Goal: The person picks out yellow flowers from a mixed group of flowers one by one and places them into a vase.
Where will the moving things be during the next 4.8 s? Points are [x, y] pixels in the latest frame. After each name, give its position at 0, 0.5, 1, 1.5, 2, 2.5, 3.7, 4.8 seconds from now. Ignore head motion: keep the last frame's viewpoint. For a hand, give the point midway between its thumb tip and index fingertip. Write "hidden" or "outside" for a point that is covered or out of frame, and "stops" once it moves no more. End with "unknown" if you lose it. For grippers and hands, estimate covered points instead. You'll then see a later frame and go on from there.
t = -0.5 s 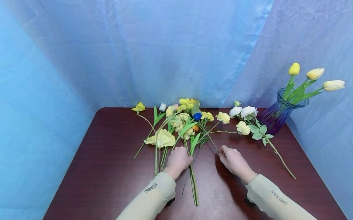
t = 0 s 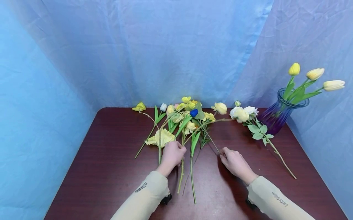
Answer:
sunflower: [202, 123] [206, 124] [219, 120] [231, 110] [237, 107] [234, 108] [240, 119] [227, 90]
pale yellow rose spray: [183, 141] [180, 141] [177, 143] [176, 145] [178, 146] [181, 150] stops
left hand: [184, 151] [180, 147] [178, 148] [177, 151] [178, 152] [181, 156] [137, 150] [135, 154]
right hand: [222, 156] [229, 156] [244, 152] [257, 146] [265, 141] [266, 140] [277, 151] [284, 102]

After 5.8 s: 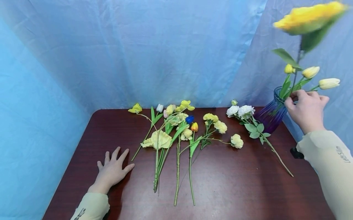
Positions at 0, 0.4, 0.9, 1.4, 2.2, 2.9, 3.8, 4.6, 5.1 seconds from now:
sunflower: [302, 48] [327, 52] [303, 81] [300, 85] [295, 92] stops
orange-yellow tulip: [191, 155] [191, 155] [191, 155] [191, 155] [191, 155] [191, 155] [191, 156] [199, 156] [205, 156]
right hand: [291, 98] [293, 101] [289, 89] unknown

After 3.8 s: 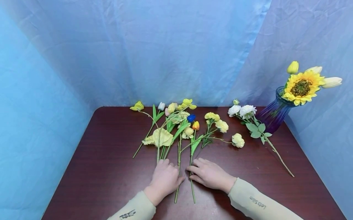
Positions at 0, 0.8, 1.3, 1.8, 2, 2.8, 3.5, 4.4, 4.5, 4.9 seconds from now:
orange-yellow tulip: [192, 154] [200, 154] [206, 154] [216, 154] [217, 155] [223, 139] [237, 118] [299, 79] [309, 71] [327, 79]
pale yellow rose spray: [180, 150] [178, 148] [176, 144] [174, 140] [174, 139] [175, 144] stops
left hand: [180, 175] [175, 169] [172, 166] [170, 159] [169, 158] [171, 160] [139, 155] unknown
right hand: [190, 172] [205, 167] [215, 167] [230, 164] [234, 161] [241, 141] [258, 120] [301, 90] [306, 88] [312, 92]

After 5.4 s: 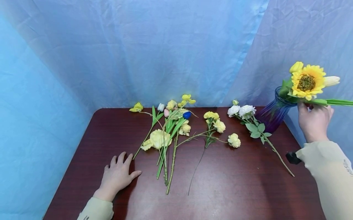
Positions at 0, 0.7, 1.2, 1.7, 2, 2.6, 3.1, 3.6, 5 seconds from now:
branching yellow poppy stem: [163, 131] [163, 131] [163, 131] [163, 131] [163, 131] [165, 130] [176, 126] [195, 130] [233, 106]
right hand: [302, 102] [299, 103] [290, 113] [247, 129] [228, 138] [215, 147] [205, 144] [194, 135] [240, 108]

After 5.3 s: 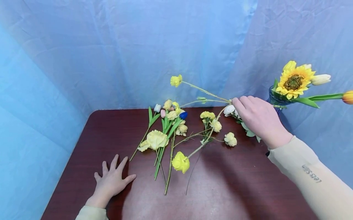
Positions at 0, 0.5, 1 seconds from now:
branching yellow poppy stem: [231, 102] [240, 95] [270, 72]
right hand: [240, 102] [247, 92] [268, 76]

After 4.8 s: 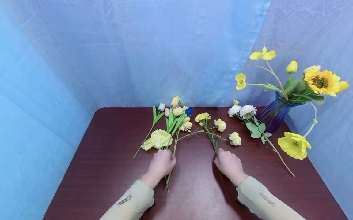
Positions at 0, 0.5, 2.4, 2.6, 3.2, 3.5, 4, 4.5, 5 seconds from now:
yellow carnation: [214, 142] [215, 143] [218, 144] [219, 143] [232, 133] [238, 129] [242, 127] [308, 86] [324, 78]
left hand: [172, 161] [173, 152] [164, 154] [165, 157] [164, 158] [146, 153] [127, 156] unknown
right hand: [220, 158] [229, 159] [244, 148] [245, 141] [255, 118] [264, 113] [272, 110] [301, 90] [304, 90]

